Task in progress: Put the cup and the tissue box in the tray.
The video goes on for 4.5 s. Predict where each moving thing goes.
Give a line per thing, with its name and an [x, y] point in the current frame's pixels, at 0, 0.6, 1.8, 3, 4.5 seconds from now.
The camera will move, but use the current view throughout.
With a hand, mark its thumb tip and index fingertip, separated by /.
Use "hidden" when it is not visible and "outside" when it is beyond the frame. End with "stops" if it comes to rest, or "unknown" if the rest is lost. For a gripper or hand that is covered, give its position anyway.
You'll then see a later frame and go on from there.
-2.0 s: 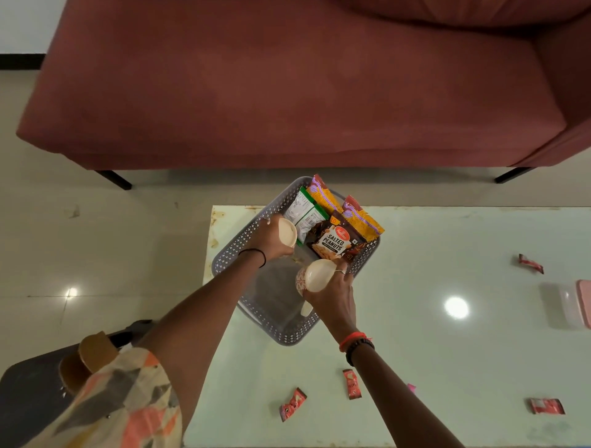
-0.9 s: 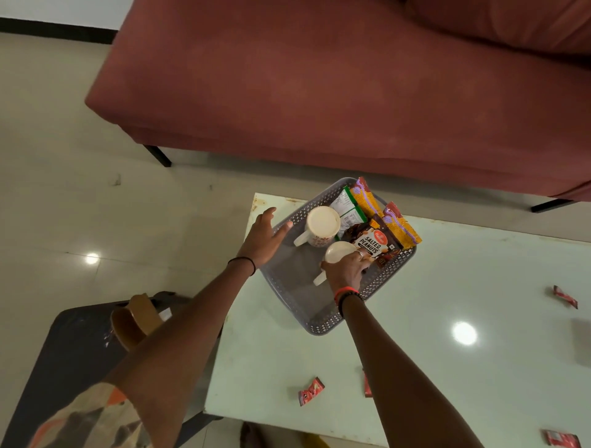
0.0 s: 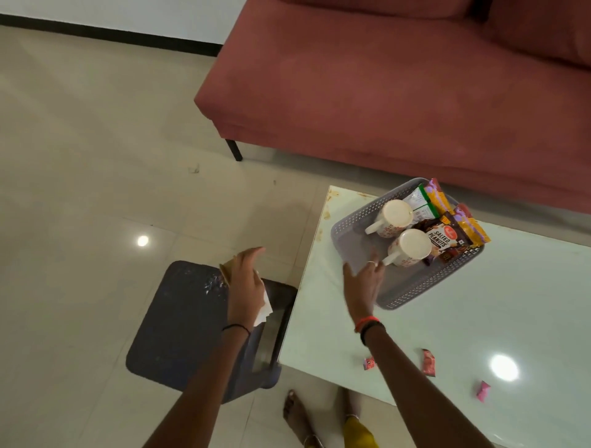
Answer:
brown tissue holder: [229, 270] [238, 283] [366, 251] [366, 254] [364, 257]
white tissues: [264, 310] [264, 310] [264, 310] [264, 310] [252, 290]
left hand: [255, 270]/[262, 248] [231, 280]/[233, 288] [362, 244]/[359, 248] [370, 253]/[366, 260] [252, 301]/[248, 303]
right hand: [345, 264]/[373, 251] [243, 281]/[246, 282] [381, 255]/[379, 249] [390, 262]/[380, 257] [253, 301]/[264, 301]

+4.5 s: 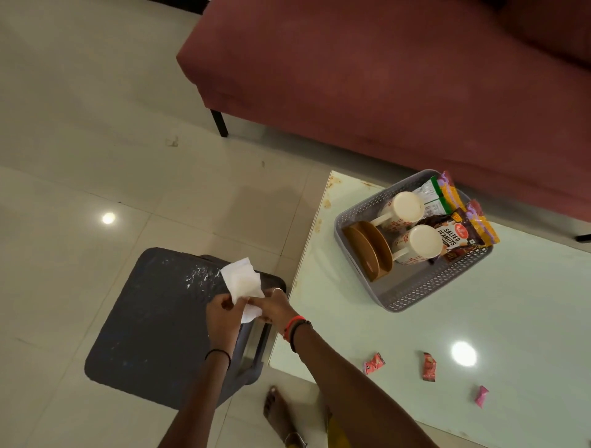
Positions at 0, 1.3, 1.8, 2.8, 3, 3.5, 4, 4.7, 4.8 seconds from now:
cream floral mug: [404, 211] [404, 211] [404, 211] [404, 211] [404, 211] [403, 211] [410, 216] [475, 264] [493, 273]
cream floral mug: [421, 244] [421, 244] [421, 244] [421, 244] [421, 244] [412, 246] [416, 252] [458, 310] [472, 321]
brown tissue holder: [368, 249] [368, 249] [368, 249] [368, 249] [368, 249] [370, 250] [372, 254] [405, 290] [419, 298]
white tissues: [244, 285] [384, 246] [377, 244] [372, 243] [372, 243] [372, 243] [375, 246] [414, 281] [428, 289]
gray perforated tray: [413, 240] [413, 240] [413, 240] [413, 240] [410, 241] [406, 244] [412, 250] [454, 304] [469, 313]
left hand: [244, 299]/[239, 301] [374, 231]/[381, 227] [370, 227]/[379, 227] [359, 245]/[342, 257] [363, 261]/[354, 264] [352, 266]/[345, 259] [352, 264]/[344, 258] [372, 292]/[371, 281] [385, 296]/[384, 286]
right hand: [245, 299]/[257, 298] [404, 252]/[407, 252] [395, 258]/[391, 252] [501, 235]/[490, 236] [512, 221]/[499, 212] [464, 204]/[461, 208] [479, 214]/[474, 219] [563, 300]/[551, 303] [589, 318]/[573, 318]

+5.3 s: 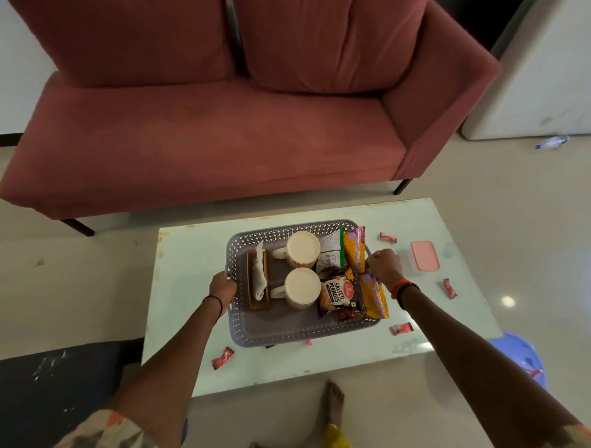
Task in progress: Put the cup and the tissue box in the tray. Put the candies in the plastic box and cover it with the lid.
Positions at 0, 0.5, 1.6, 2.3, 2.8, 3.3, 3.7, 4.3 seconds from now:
cream floral mug: [303, 249] [332, 247] [319, 241] stops
cream floral mug: [302, 287] [331, 279] [319, 269] stops
brown tissue holder: [258, 280] [293, 269] [287, 264] stops
white tissues: [260, 272] [296, 263] [289, 257] stops
gray perforated tray: [301, 282] [330, 273] [319, 265] stops
left hand: [231, 284]/[238, 278] [274, 265]/[277, 275] [269, 264]/[265, 266] [287, 298]/[284, 295] [376, 302]/[380, 299] [411, 281]/[411, 281] [414, 270]/[415, 266] [414, 268]/[414, 266]
right hand: [372, 265]/[367, 270] [390, 260]/[385, 266] [371, 250]/[367, 253] [376, 266]/[387, 257] [421, 291]/[424, 286] [437, 271]/[433, 265] [428, 270]/[426, 261] [423, 266]/[420, 263]

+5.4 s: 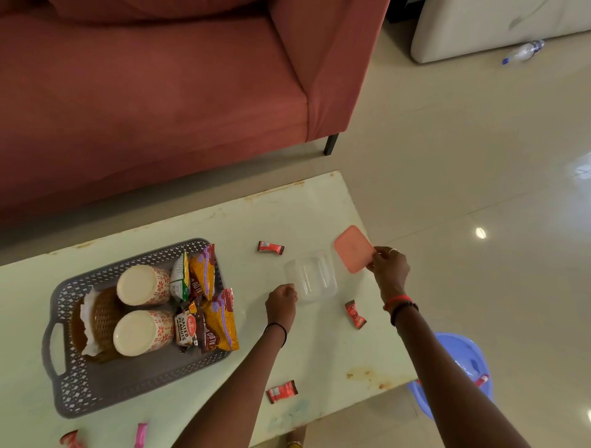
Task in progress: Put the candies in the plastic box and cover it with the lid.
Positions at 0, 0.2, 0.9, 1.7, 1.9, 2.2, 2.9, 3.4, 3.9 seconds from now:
pink plastic lid: [355, 248] [339, 237] [329, 236] stops
red wrapped candy: [271, 248] [271, 248] [271, 248] [275, 243] [264, 246] [289, 260] [312, 284] stops
red wrapped candy: [356, 314] [356, 314] [353, 305] [347, 275] [325, 269] [317, 281] stops
red wrapped candy: [282, 392] [282, 392] [282, 392] [282, 392] [282, 392] [282, 392] [282, 392] [276, 392] [281, 371]
left hand: [291, 290]/[299, 292] [290, 289]/[295, 291] [278, 262]/[279, 255] [270, 245]/[272, 243] [265, 247]/[262, 246] [291, 260]/[289, 259] [303, 297]/[301, 287] [216, 415]/[219, 408] [145, 438]/[132, 430]
right hand: [376, 260]/[371, 253] [366, 248]/[364, 244] [346, 310]/[357, 304] [347, 274]/[348, 267] [321, 274]/[323, 265] [334, 280]/[332, 274] [324, 336]/[316, 331] [278, 400]/[275, 380] [280, 374]/[278, 369]

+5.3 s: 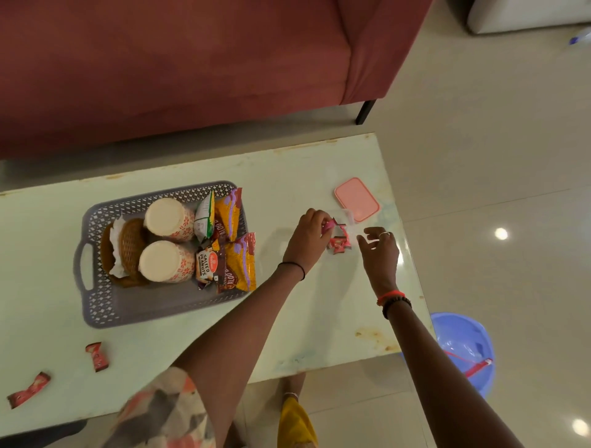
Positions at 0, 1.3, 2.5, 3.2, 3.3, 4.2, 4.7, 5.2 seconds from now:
red wrapped candy: [97, 357] [97, 357] [133, 329] [355, 258] [369, 255] [342, 220] [336, 221] [336, 221]
red wrapped candy: [29, 390] [29, 390] [57, 317] [315, 231] [335, 224] hidden hidden hidden
left hand: [331, 227]/[327, 221] [58, 406]/[59, 395] [49, 325]/[50, 317] [321, 235]/[314, 232] [335, 231]/[329, 227] [309, 227]/[309, 230] [318, 227]/[316, 230] [324, 231]/[319, 230]
right hand: [362, 237]/[365, 233] [114, 362]/[111, 347] [125, 339]/[126, 333] [354, 256]/[366, 260] [370, 256]/[380, 259] [344, 225]/[342, 219] [375, 194]/[369, 190] [350, 206]/[369, 192]

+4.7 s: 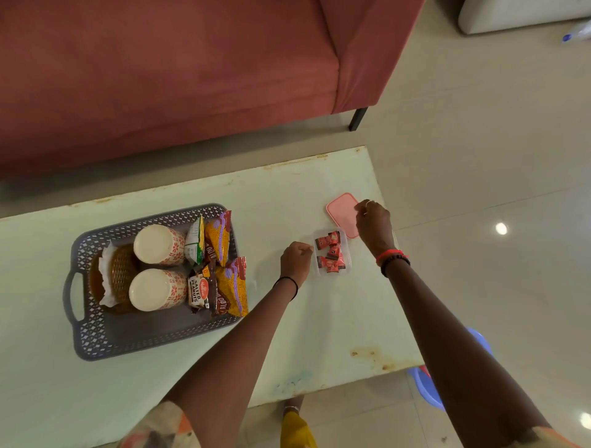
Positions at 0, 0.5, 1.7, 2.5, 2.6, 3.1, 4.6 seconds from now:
clear plastic box: [331, 251] [331, 251] [326, 255] [330, 254] [331, 254] [331, 254] [286, 256]
pink plastic lid: [345, 214] [344, 215] [329, 250] [332, 252] [333, 251] [333, 253] [289, 254]
left hand: [309, 248]/[307, 249] [315, 251]/[310, 249] [317, 246]/[313, 235] [327, 271]/[316, 232] [326, 272]/[317, 232] [325, 270]/[316, 231] [304, 292]/[295, 268]
right hand: [365, 213]/[359, 208] [341, 223]/[360, 208] [325, 261]/[333, 240] [344, 265]/[348, 258] [345, 266]/[349, 261] [348, 272]/[349, 267] [307, 260]/[305, 250]

